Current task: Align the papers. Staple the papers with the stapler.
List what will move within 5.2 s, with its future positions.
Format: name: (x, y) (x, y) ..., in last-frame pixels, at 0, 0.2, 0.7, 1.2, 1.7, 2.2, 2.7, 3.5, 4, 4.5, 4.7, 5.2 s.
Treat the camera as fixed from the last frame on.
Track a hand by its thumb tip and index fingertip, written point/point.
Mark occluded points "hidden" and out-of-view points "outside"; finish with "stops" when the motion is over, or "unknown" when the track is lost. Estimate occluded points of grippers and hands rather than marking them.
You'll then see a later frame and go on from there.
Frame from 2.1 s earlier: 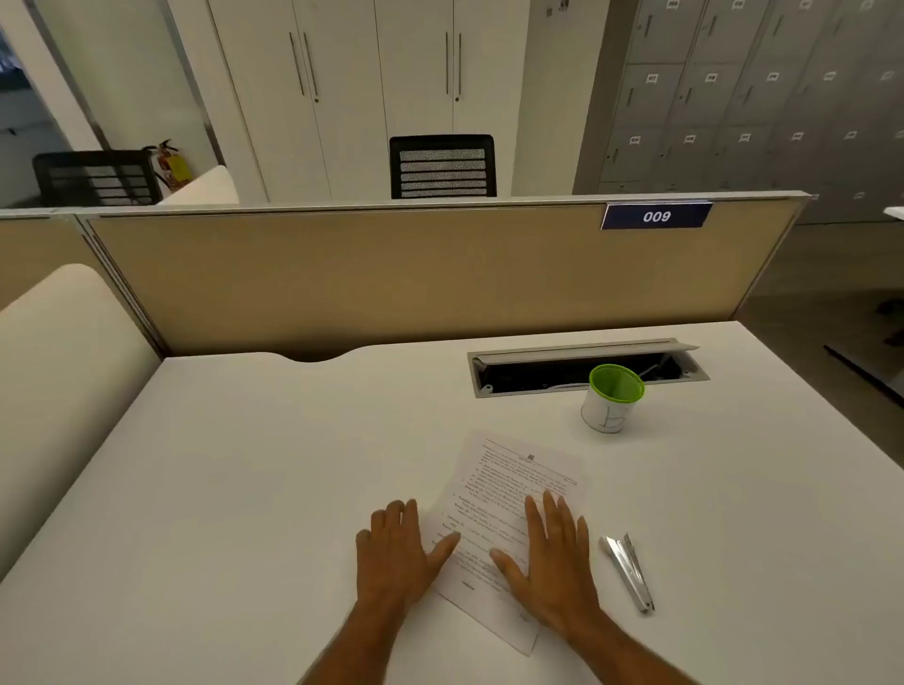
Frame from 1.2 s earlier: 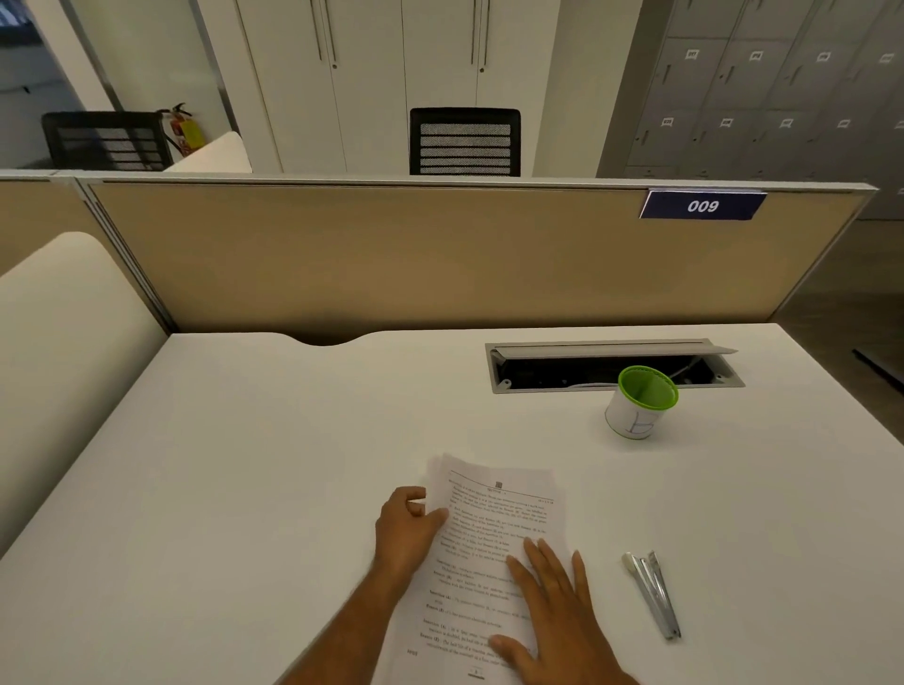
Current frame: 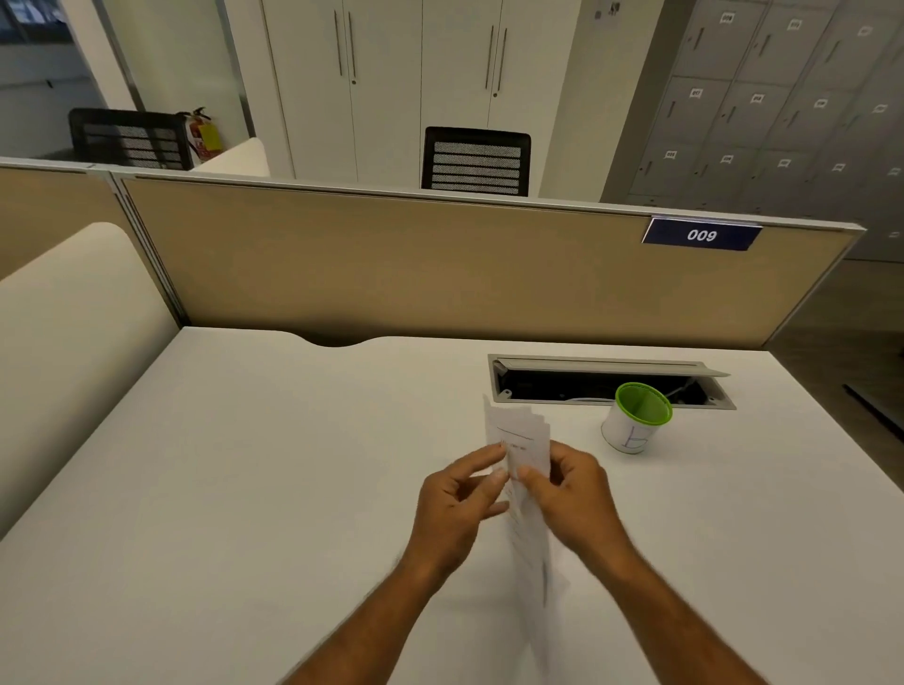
stack of printed papers: (528, 537) (552, 543) (490, 524) (461, 594) (495, 621) (517, 649) stops
silver metal stapler: (646, 602) (646, 602) (646, 602) (646, 602) (627, 591) (522, 553) (517, 555) (493, 541) (490, 541) stops
left hand: (503, 466)/(504, 441) (493, 437)/(476, 390) (470, 423)/(466, 439) (418, 497)/(407, 511) (451, 544)/(433, 524) (481, 573)/(450, 535) (473, 568)/(475, 516) (480, 578)/(474, 510) stops
right hand: (518, 464)/(513, 439) (538, 458)/(525, 431) (544, 530)/(521, 480) (593, 540)/(606, 526) (600, 566)/(621, 540) (530, 552)/(528, 536) (508, 563)/(514, 542) (494, 547)/(494, 540) (494, 552)/(485, 535) (492, 560)/(480, 538) (493, 563)/(478, 538) (498, 566)/(477, 542)

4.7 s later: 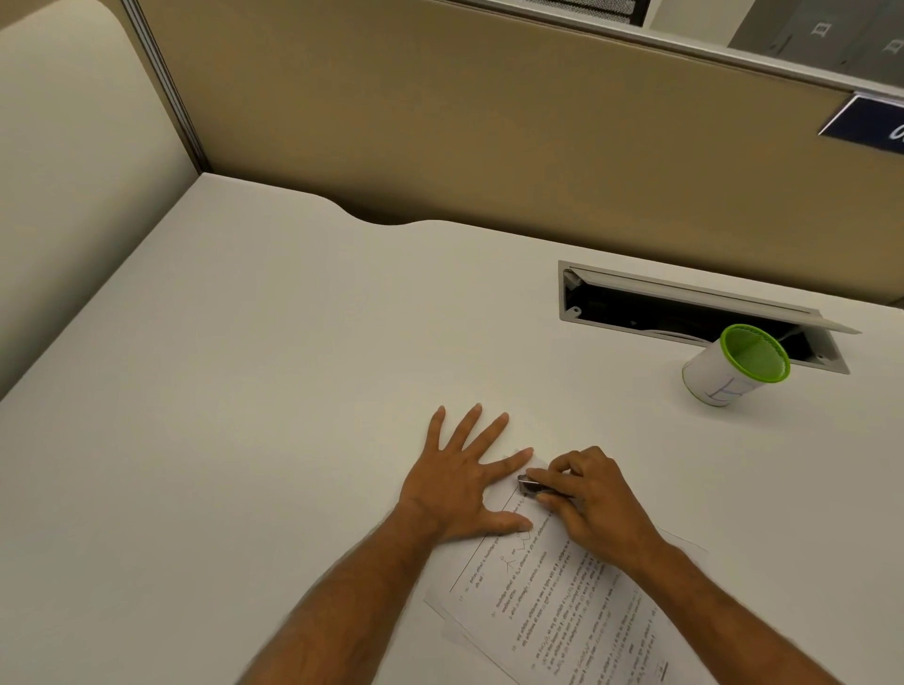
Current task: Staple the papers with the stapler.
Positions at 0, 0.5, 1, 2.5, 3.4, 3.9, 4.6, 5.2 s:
stack of printed papers: (562, 596) (564, 598) (565, 599) (626, 487) (530, 451) (474, 449) stops
silver metal stapler: (542, 487) (542, 487) (544, 488) (602, 538) (597, 546) (610, 569) (586, 564) (581, 562)
left hand: (528, 520)/(528, 442) (527, 519)/(527, 441) (528, 519)/(527, 441) (539, 554)/(557, 487) (524, 536)/(513, 530) (531, 541)/(544, 496) (548, 520)/(556, 465) (549, 521)/(558, 464)
right hand: (542, 500)/(529, 472) (546, 503)/(528, 476) (554, 513)/(531, 482) (584, 536)/(571, 515) (588, 551)/(575, 511) (590, 568)/(574, 548) (574, 567)/(561, 546) (565, 565)/(554, 541)

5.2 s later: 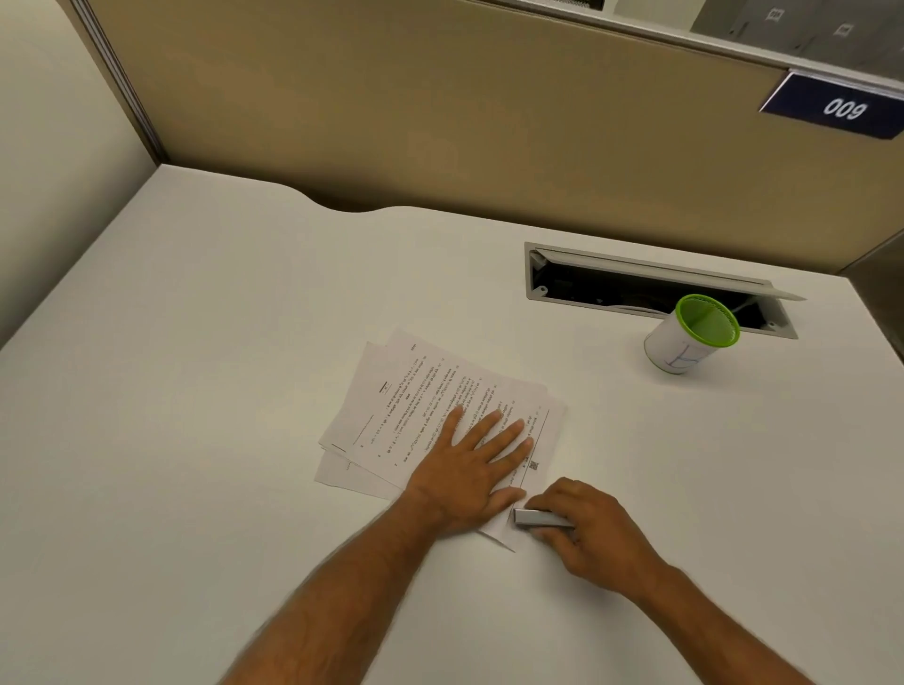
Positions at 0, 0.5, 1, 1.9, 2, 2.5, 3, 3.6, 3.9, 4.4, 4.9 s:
silver metal stapler: (544, 520) (545, 519) (536, 518) (535, 517) (535, 521) (533, 519) (529, 521) (526, 521) (539, 524) (531, 525) (522, 527)
left hand: (519, 488)/(526, 435) (502, 514)/(536, 466) (518, 538)/(539, 463) stops

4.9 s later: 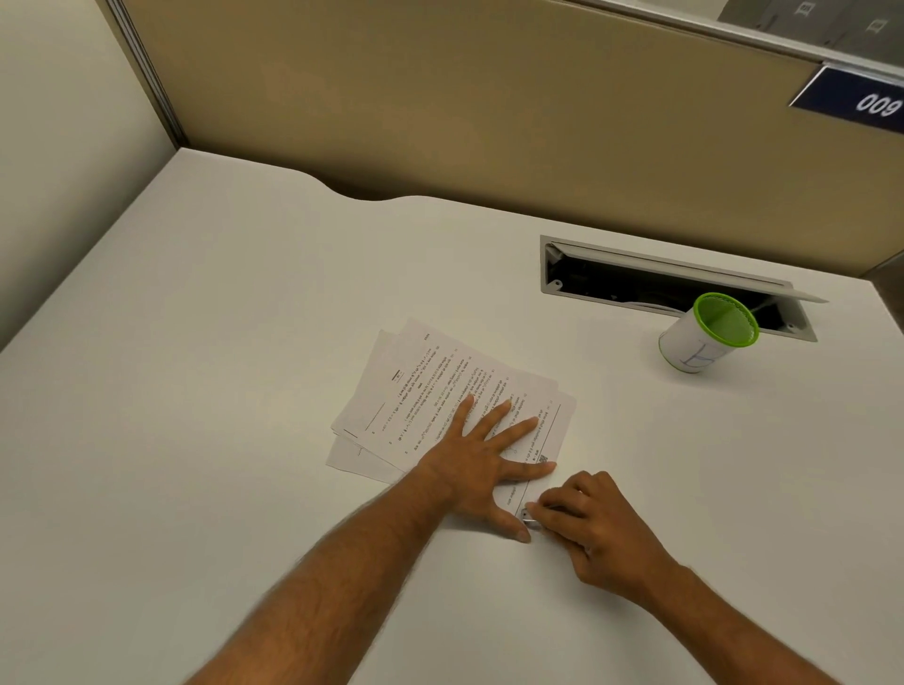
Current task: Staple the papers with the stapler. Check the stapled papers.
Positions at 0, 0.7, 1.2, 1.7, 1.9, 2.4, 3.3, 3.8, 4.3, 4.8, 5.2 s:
stack of printed papers: (452, 414) (452, 417) (450, 422) (455, 450) (457, 456) (549, 483) (619, 557) (629, 536) (622, 543) (628, 535) (611, 525)
silver metal stapler: (541, 514) (625, 471) (637, 443) (644, 454) (647, 464) stops
left hand: (526, 533)/(551, 455) (527, 537)/(549, 447) (517, 544)/(521, 473) (496, 590)/(497, 520) (486, 551)/(501, 524) (535, 479)/(543, 479) (676, 398)/(720, 374) (678, 363)/(697, 383) (679, 324)/(692, 363) (676, 335)/(660, 374) (666, 305)/(660, 355)
right hand: (547, 529)/(528, 508) (617, 455)/(618, 445) (631, 430)/(633, 448) (631, 450)/(647, 444) (579, 495)/(602, 454) (590, 467)/(577, 440) (693, 372)/(723, 348) (725, 389)/(731, 368) (716, 373)/(715, 367) (681, 341)/(739, 356) (690, 355)/(710, 359)

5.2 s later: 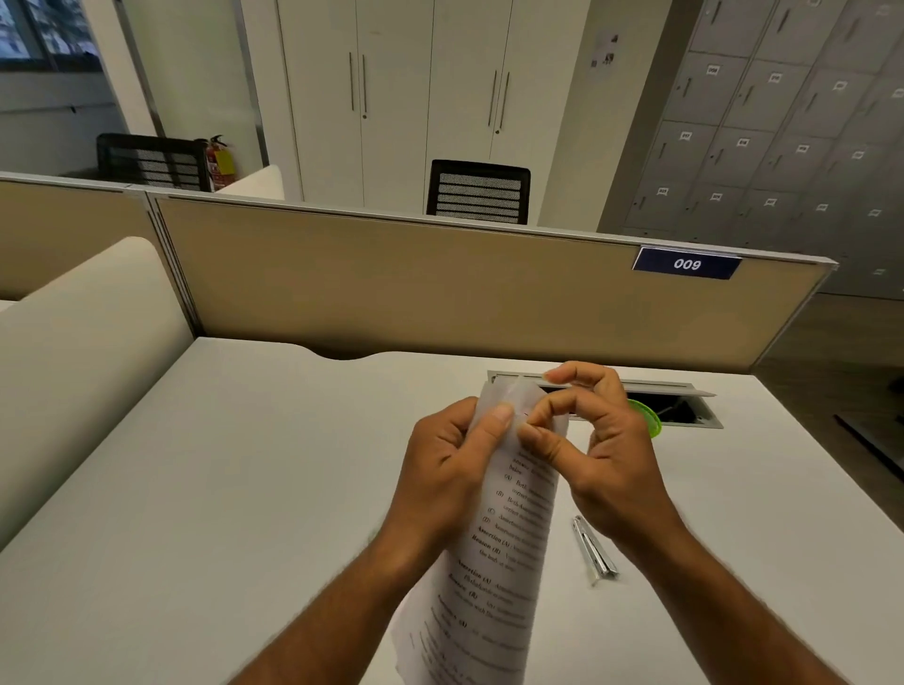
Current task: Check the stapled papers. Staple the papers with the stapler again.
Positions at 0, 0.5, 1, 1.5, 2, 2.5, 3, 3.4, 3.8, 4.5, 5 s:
stack of printed papers: (499, 537) (500, 483) (488, 442) (490, 431) (483, 455) (482, 472) (485, 449) (477, 469) (475, 476) (469, 486) (449, 527)
silver metal stapler: (593, 549) (593, 549) (593, 549) (593, 549) (593, 549) (593, 549) (593, 549) (593, 549) (593, 549) (597, 549) (622, 515)
left hand: (503, 404)/(518, 433) (488, 412)/(498, 425) (460, 396)/(480, 392) (456, 392)/(479, 378) (430, 410)/(435, 404) (434, 441)/(419, 418) (436, 425)/(434, 416) (425, 435)/(426, 424) (411, 433)/(427, 443) (414, 430)/(425, 448) (429, 436)/(441, 452)
right hand: (517, 427)/(527, 428) (629, 381)/(633, 380) (647, 413)/(642, 410) (621, 381)/(611, 388) (544, 435)/(543, 426) (529, 460)/(539, 438) (532, 451)/(532, 434) (517, 472)/(520, 457) (509, 485)/(514, 469) (578, 572)/(612, 565) (610, 487)/(608, 485)

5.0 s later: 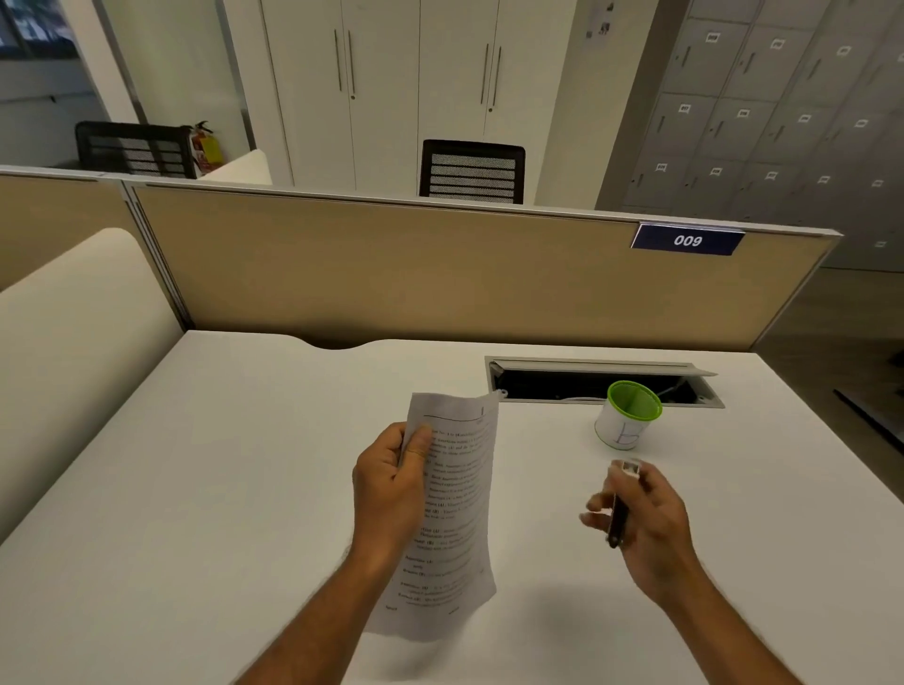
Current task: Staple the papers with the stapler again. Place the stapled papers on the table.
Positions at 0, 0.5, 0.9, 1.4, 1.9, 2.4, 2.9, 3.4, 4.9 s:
stack of printed papers: (445, 520) (469, 535) (471, 542) (484, 555) (483, 558) (473, 558) (477, 535) (480, 507) (475, 558)
silver metal stapler: (623, 501) (565, 462) (548, 413) (510, 424) (502, 430) (500, 427) (572, 417) (616, 541) (612, 571)
left hand: (422, 427)/(434, 443) (453, 435)/(463, 452) (467, 437)/(476, 455) (482, 442)/(494, 456) (481, 446)/(494, 457) (480, 446)/(490, 458) (461, 440)/(476, 452) (450, 435)/(470, 442) (425, 554)/(412, 551)
right hand: (610, 474)/(609, 471) (564, 422)/(512, 425) (511, 437)/(507, 401) (477, 458)/(474, 417) (470, 462)/(468, 439) (470, 456)/(465, 434) (555, 391)/(544, 383) (597, 541)/(611, 562) (519, 547)/(534, 551)

